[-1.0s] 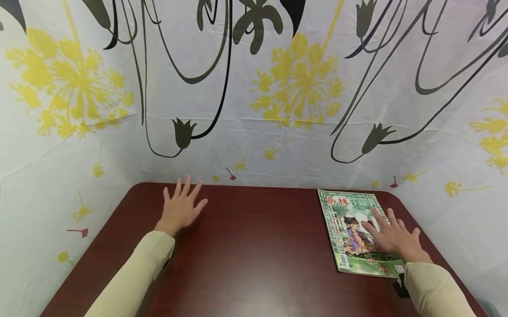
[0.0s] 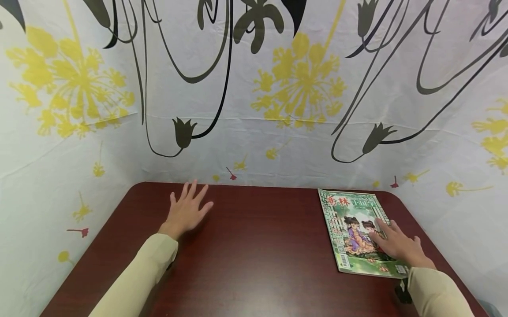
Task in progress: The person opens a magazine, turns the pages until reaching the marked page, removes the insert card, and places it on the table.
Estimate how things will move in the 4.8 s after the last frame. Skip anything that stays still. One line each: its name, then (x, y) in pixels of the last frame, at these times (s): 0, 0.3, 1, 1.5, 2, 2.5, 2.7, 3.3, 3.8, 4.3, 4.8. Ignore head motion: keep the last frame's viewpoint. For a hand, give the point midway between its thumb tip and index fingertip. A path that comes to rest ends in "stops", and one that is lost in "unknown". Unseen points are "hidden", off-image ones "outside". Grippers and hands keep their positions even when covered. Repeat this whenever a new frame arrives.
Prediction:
green illustrated magazine: (360, 230) (360, 230) (347, 230) (337, 229) (329, 229) (318, 229) (313, 229) (302, 229) (294, 229) (288, 229) (282, 228)
right hand: (378, 226) (378, 228) (364, 230) (354, 230) (346, 230) (335, 229) (330, 228) (319, 228) (312, 228) (306, 229) (304, 234)

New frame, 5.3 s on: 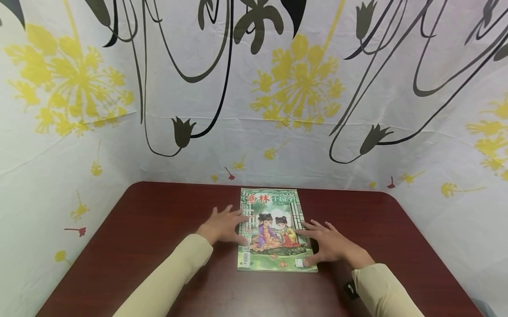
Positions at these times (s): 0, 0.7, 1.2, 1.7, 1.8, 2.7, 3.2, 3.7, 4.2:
left hand: (253, 231) (251, 231) (252, 230) (279, 248) (283, 252) (281, 249) (286, 236) (280, 230) (270, 232)
right hand: (304, 246) (307, 250) (306, 249) (305, 247) (305, 247) (309, 235) (316, 223) (307, 248) (307, 250)

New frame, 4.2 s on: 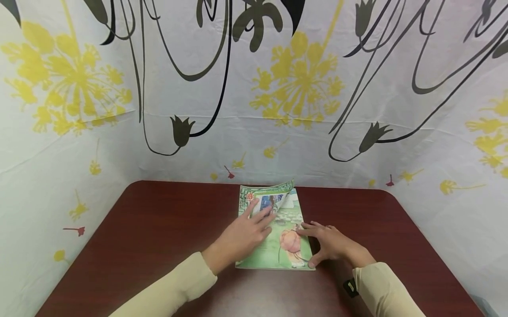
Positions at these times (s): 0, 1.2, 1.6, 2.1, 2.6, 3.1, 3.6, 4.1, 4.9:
green illustrated magazine: (270, 225) (255, 224) (247, 224) (245, 224) stops
left hand: (269, 231) (249, 231) (248, 235) (246, 236) (246, 236) (251, 239) stops

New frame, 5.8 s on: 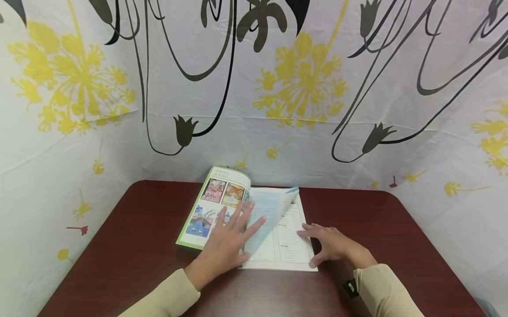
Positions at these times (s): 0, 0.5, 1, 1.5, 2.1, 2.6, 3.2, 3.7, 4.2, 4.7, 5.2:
left hand: (262, 236) (258, 240) (254, 243) (251, 242) (249, 241) (253, 241) (256, 249) (255, 250) (254, 246) (253, 244) (255, 236)
right hand: (309, 249) (309, 249) (309, 249) (309, 249) (309, 249) (309, 249) (305, 245) (302, 238) (308, 235) (316, 219) (308, 243)

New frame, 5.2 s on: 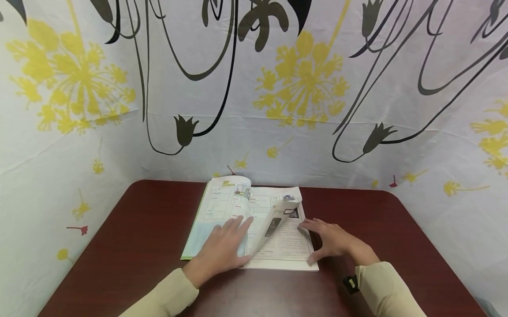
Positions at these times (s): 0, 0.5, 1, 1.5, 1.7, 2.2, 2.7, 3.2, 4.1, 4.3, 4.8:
left hand: (256, 236) (263, 240) (258, 244) (255, 244) (253, 244) (252, 244) (251, 245) (251, 246) (251, 246) (253, 245) (258, 250)

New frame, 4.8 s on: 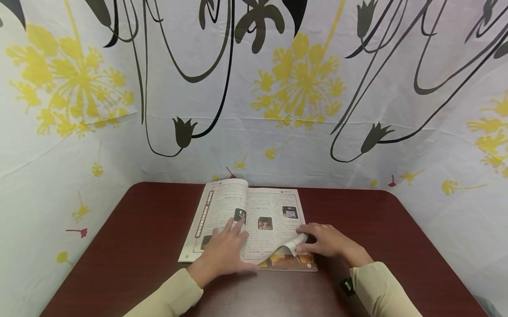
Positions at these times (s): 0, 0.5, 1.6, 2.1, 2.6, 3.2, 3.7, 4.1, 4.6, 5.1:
left hand: (257, 251) (254, 247) (261, 236) (266, 242) (256, 247) (252, 251) (250, 249) (245, 254) (245, 254) (250, 254)
right hand: (301, 240) (302, 237) (307, 245) stops

